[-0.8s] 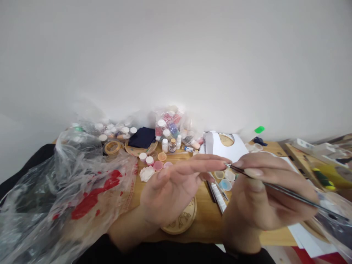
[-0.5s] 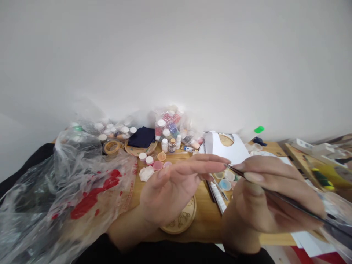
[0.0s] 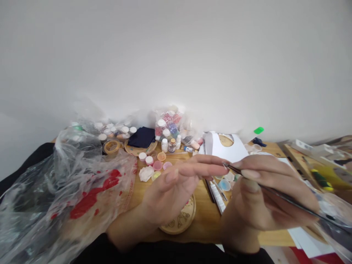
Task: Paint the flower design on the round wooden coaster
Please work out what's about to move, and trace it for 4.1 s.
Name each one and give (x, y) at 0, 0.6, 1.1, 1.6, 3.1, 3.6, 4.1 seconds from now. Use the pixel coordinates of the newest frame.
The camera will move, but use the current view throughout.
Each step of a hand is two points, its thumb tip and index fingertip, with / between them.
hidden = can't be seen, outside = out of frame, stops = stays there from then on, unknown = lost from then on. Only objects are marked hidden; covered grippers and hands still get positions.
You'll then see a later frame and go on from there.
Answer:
black metal tweezers: (286, 197) (282, 191) (263, 199) (253, 217) hidden hidden hidden
small piece of gold wire: (225, 165) hidden hidden (201, 181) hidden hidden hidden
left hand: (176, 167)/(232, 175) (181, 170)/(233, 186) (201, 167)/(213, 173) (203, 182)/(200, 190) (129, 241)/(131, 232) unknown
right hand: (239, 173)/(242, 171) (240, 169)/(243, 168) (224, 181)/(222, 183) (216, 194)/(209, 197) unknown

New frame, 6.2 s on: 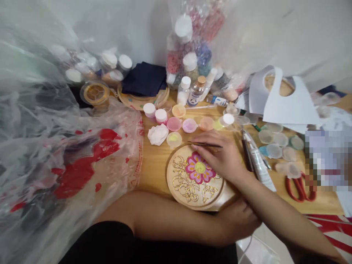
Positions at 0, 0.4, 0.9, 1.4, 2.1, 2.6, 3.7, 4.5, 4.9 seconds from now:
black metal tweezers: (205, 144) (199, 144) (201, 142) (246, 153) (281, 191) (335, 243) hidden hidden hidden
left hand: (259, 215)/(269, 203) (260, 213)/(269, 203) (259, 213)/(270, 204) (258, 214)/(266, 203) (269, 247)/(269, 225) (234, 181)/(264, 189) outside outside unknown
right hand: (194, 145)/(191, 143) (189, 145)/(185, 144) (190, 143)/(187, 144) (229, 151)/(227, 150) (261, 182)/(258, 181) (289, 220)/(294, 221) outside unknown

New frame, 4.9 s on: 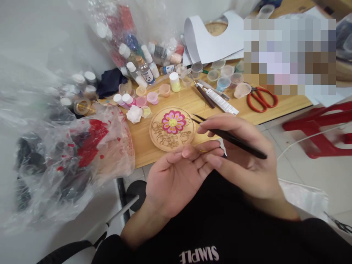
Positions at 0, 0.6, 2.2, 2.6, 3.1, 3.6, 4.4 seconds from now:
black metal tweezers: (230, 137) (219, 140) hidden (244, 155) (244, 154) (249, 144) (240, 141)
small piece of gold wire: (202, 150) hidden hidden (202, 145) (203, 146) (203, 142) (205, 139)
left hand: (188, 151)/(189, 159) (192, 151)/(193, 162) (193, 143)/(203, 129) (198, 142)/(206, 132) (201, 143)/(208, 133) (196, 143)/(205, 131) (193, 141)/(203, 131)
right hand: (205, 154)/(204, 126) (196, 160)/(192, 135) unknown

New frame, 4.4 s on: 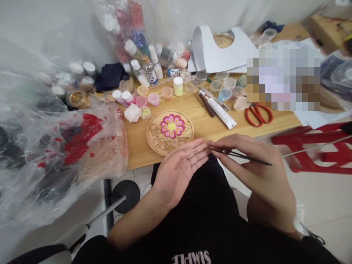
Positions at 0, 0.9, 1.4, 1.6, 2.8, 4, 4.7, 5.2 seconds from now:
black metal tweezers: (240, 155) (243, 161) (245, 162) (246, 163) (244, 145) (205, 122) (202, 123) (202, 123)
small piece of gold wire: (205, 149) (204, 155) (206, 157) (207, 157) (208, 144) (186, 125) stops
left hand: (192, 149)/(203, 140) (189, 148)/(208, 142) (191, 147)/(210, 143) (193, 149)/(211, 144) (199, 146)/(212, 145) (219, 147)/(230, 143) stops
right hand: (217, 154)/(214, 148) (217, 161)/(211, 157) (219, 163)/(213, 160) (220, 162)/(212, 160) (219, 146)/(215, 144) (193, 128)/(188, 125) stops

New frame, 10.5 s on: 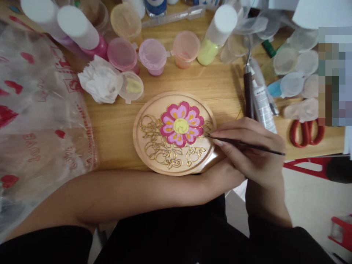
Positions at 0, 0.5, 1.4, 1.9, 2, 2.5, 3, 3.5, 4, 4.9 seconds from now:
black metal tweezers: (246, 145) (245, 144) (244, 144) (244, 145) (247, 145) (248, 145) (248, 145) (266, 141) (263, 126) (235, 115)
left hand: (239, 164)/(252, 153) (237, 164)/(246, 155) (236, 165)/(249, 158) (237, 164)/(250, 156) (237, 164)/(251, 156) (235, 163)/(245, 156) (238, 162)/(246, 155) (240, 166)/(249, 157) (237, 166)/(243, 153) (232, 161)/(242, 148)
right hand: (218, 142)/(212, 139) (216, 142)/(210, 139) (216, 141)/(210, 138) (216, 142)/(210, 139) (217, 141)/(212, 138) (221, 141)/(215, 139) (220, 141)/(215, 138) (227, 137)/(226, 132) (236, 130)/(229, 124) (222, 120)/(224, 102)

